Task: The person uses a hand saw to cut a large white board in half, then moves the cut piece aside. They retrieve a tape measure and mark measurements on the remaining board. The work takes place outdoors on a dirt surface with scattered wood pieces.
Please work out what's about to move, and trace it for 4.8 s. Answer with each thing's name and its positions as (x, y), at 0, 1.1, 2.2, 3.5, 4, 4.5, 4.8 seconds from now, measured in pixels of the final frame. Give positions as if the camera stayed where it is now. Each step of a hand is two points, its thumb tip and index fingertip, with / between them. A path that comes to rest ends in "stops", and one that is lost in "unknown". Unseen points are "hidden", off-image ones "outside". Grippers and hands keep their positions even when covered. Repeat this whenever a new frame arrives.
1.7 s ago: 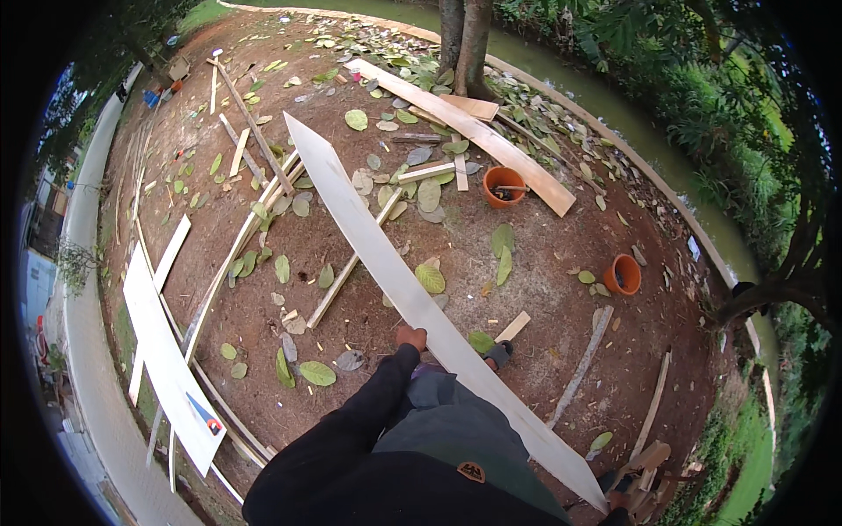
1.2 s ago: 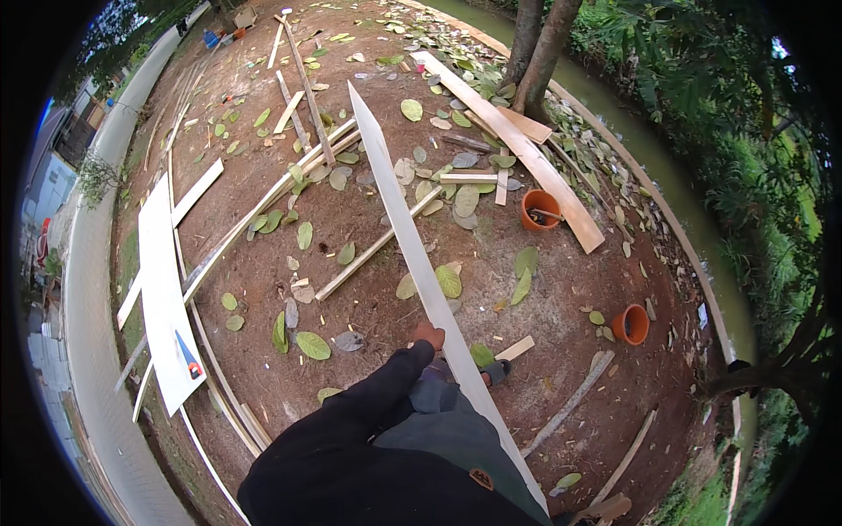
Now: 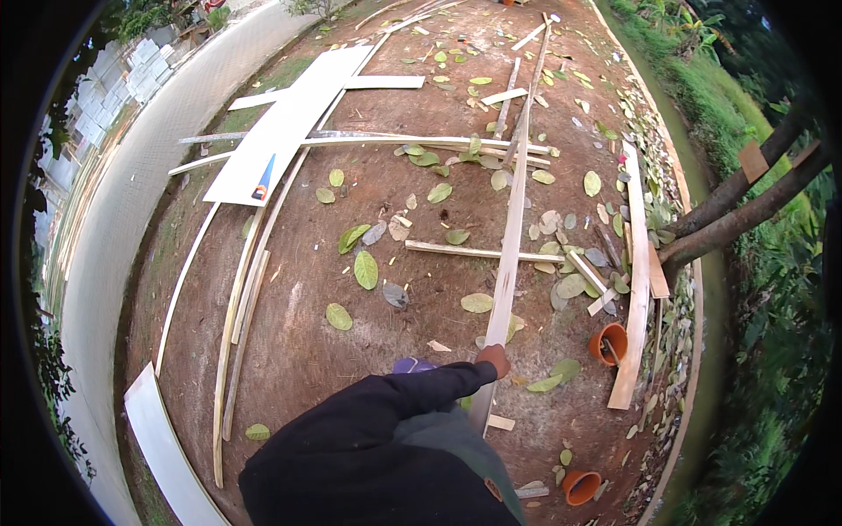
long white plywood board: (505, 289) (504, 320) (579, 326) (597, 353) (606, 358) (628, 368) (612, 361)
left hand: (505, 362)/(498, 357) (496, 361)/(486, 357) (562, 317)/(559, 312) (537, 316)/(536, 320) (566, 373)/(560, 373) (476, 377)/(474, 378) (408, 457)/(398, 452)
right hand: (537, 495)/(542, 497) outside outside outside (587, 524)/(580, 525) (598, 500)/(602, 499) (587, 493)/(583, 489)

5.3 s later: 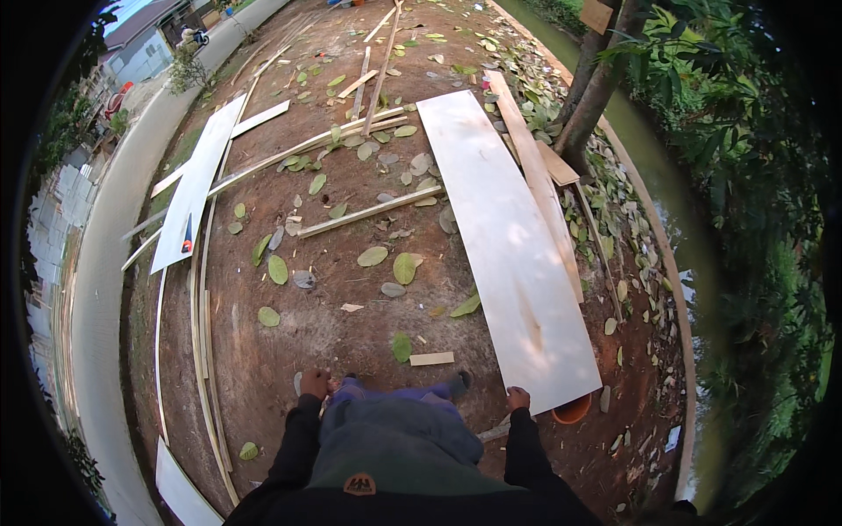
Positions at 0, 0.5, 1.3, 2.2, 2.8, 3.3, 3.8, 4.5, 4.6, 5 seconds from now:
left hand: (335, 373)/(336, 375) (311, 442)/(311, 442) (279, 421)/(285, 419) (261, 416)/(267, 420) (178, 348)/(182, 350) (204, 302)/(206, 305) (250, 243)/(253, 244) (324, 191)/(324, 193) (344, 182)/(345, 184) (399, 211)/(400, 214)
right hand: (516, 389)/(516, 389) (448, 374)/(457, 376) (350, 344)/(364, 343) (274, 289)/(284, 290) (220, 290)/(232, 289) (271, 336)/(279, 341) (270, 399)/(273, 404) (318, 277)/(318, 293) (327, 267)/(330, 282) (386, 247)/(383, 255)

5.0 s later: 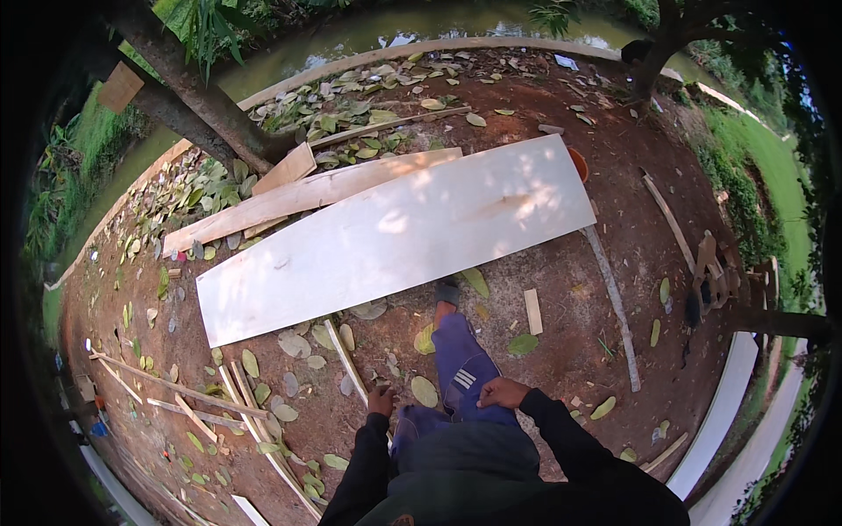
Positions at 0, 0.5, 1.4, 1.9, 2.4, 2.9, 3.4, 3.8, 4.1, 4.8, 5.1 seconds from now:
long white plywood board: (401, 234) (401, 234) (378, 230) (392, 215) (340, 212) (363, 204) (357, 210) (358, 202) (359, 203) (333, 198) (365, 206)
left hand: (395, 384)/(394, 382) (384, 318)/(384, 322) (326, 268)/(331, 270) (307, 232)/(312, 231) (300, 222)/(308, 219) (299, 213)/(309, 210) (298, 211)/(311, 207) (294, 211)/(305, 208) (294, 212)/(305, 209) (327, 206)/(334, 201) (331, 214)/(332, 208)
right hand: (479, 400)/(485, 401) (474, 276)/(476, 286) (477, 213)/(481, 216) (442, 216)/(439, 225) (411, 230)/(417, 221) (406, 232)/(410, 227) (412, 235)/(419, 233) (405, 241)/(408, 238) (402, 237)/(405, 236) (397, 225)/(399, 228) (400, 225)/(402, 222)

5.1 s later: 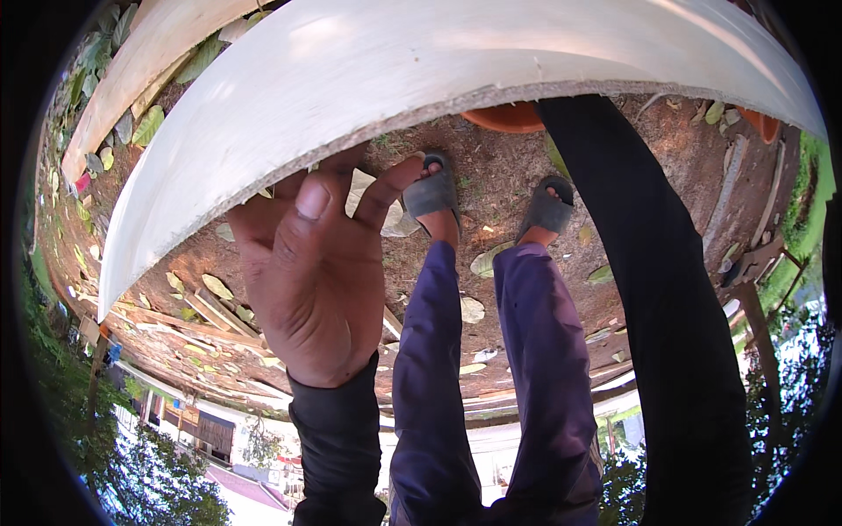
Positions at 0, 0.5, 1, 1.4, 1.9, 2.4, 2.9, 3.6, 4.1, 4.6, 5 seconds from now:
long white plywood board: (441, 46) (418, 103) (409, 95) (258, 373) stops
yellow and black tape measure: (524, 126) (562, 173) (590, 215) (586, 355) (616, 462) (616, 485) (604, 469) (550, 480) (516, 483) (484, 497) (455, 481)
left hand: (269, 208)/(268, 108) (345, 253)/(352, 135) (391, 208)/(404, 193) (436, 223)/(442, 220) (644, 431)/(635, 423) (623, 470)/(619, 463) (625, 451)/(623, 450) (554, 479)/(557, 476) (520, 483)/(523, 481) (493, 484)/(495, 483) (482, 467)/(481, 463)
right hand: (483, 53)/(485, 42) (523, 83)/(525, 76) (601, 205)/(594, 192) (603, 354)/(601, 334) (633, 469)/(645, 456) (621, 497)/(628, 483) (604, 482)/(610, 468) (557, 485)/(552, 475) (520, 483)/(516, 475) (486, 488)/(482, 479) (456, 481)/(456, 476)

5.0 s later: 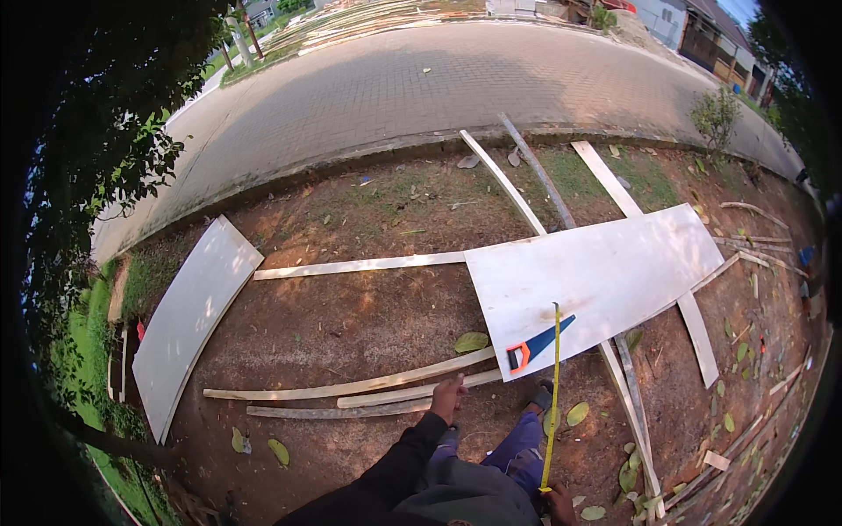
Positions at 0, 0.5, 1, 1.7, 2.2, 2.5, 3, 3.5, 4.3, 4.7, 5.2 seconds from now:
yellow and black tape measure: (546, 494) (579, 388) (520, 327) (505, 341) (512, 359) (517, 362) (539, 388) (516, 404) stops
blue hand saw with orange handle: (538, 343) (538, 343) (538, 343) (539, 343) (528, 359) (499, 373) (432, 371) (441, 368) stops
left hand: (459, 373)/(462, 384) (510, 385)/(505, 391) (513, 367)/(495, 370) (518, 369)/(506, 371) (500, 395)/(493, 396) (469, 407)/(466, 409) (412, 417)/(411, 420) (429, 401)/(430, 406) (431, 414)/(431, 414) (467, 403)/(463, 405) (500, 386)/(499, 392)
right hand: (545, 490)/(541, 484) (576, 382)/(574, 384) (516, 322)/(517, 326) (501, 332)/(502, 336) (508, 357)/(509, 358) (513, 362)/(515, 361) (534, 389)/(534, 386) (512, 403)/(513, 401) stops

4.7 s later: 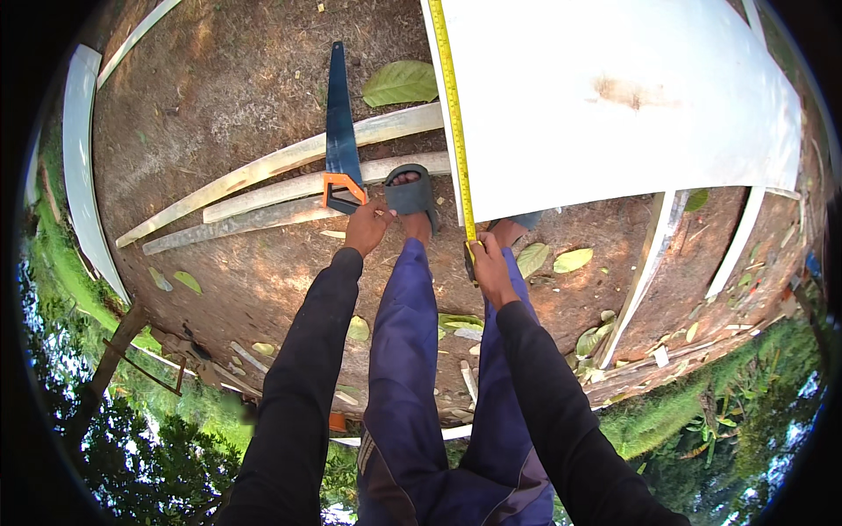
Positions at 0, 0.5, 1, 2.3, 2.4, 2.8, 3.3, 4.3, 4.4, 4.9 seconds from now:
yellow and black tape measure: (472, 250) (469, 244) (470, 240) (469, 244) (470, 244) (477, 267) (482, 295) (488, 139) (480, 184) (472, 250)
left hand: (389, 213)/(382, 213) (455, 207)/(452, 212) (465, 216)/(459, 223) (464, 230)/(462, 226) (464, 230)/(461, 228) (470, 260)/(464, 251) (464, 261)/(451, 258) (451, 218)/(450, 224) (451, 211)/(451, 218) (470, 234)/(467, 234)
right hand: (469, 244)/(471, 243) (470, 235)/(471, 235) (472, 238)/(473, 237) (457, 248)/(473, 234) (456, 249)/(470, 237) (463, 268)/(477, 260) (473, 304)/(480, 277) (474, 138)/(490, 130) (468, 188)/(492, 172) (460, 252)/(481, 239)

